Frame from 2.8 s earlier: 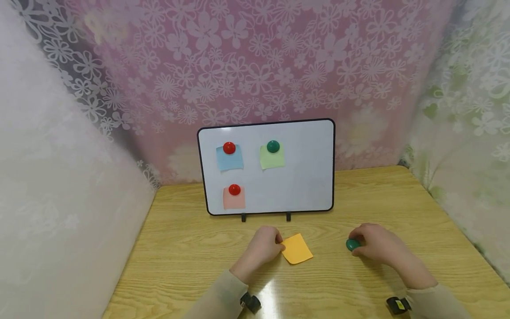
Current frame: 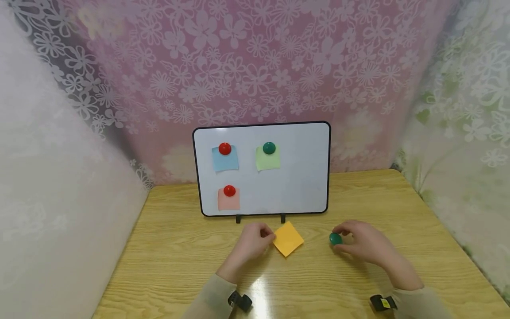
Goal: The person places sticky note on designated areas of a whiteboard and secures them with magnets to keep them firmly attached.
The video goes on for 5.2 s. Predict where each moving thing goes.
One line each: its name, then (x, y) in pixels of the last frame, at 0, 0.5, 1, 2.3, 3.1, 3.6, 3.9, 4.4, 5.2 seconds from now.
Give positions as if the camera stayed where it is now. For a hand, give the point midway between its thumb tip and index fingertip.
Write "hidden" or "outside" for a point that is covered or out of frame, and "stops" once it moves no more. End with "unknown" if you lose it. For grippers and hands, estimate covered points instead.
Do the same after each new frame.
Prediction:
orange sticky note: (288, 239) (284, 233) (281, 229) (274, 211) (272, 205) (271, 203) stops
round green magnet: (335, 238) (327, 234) (312, 225) (287, 207) (280, 199) (279, 197) (278, 196) stops
left hand: (279, 236) (276, 232) (274, 227) (270, 206) (269, 200) (269, 196) stops
right hand: (337, 240) (329, 235) (316, 228) (291, 209) (285, 200) (283, 198) (282, 197) stops

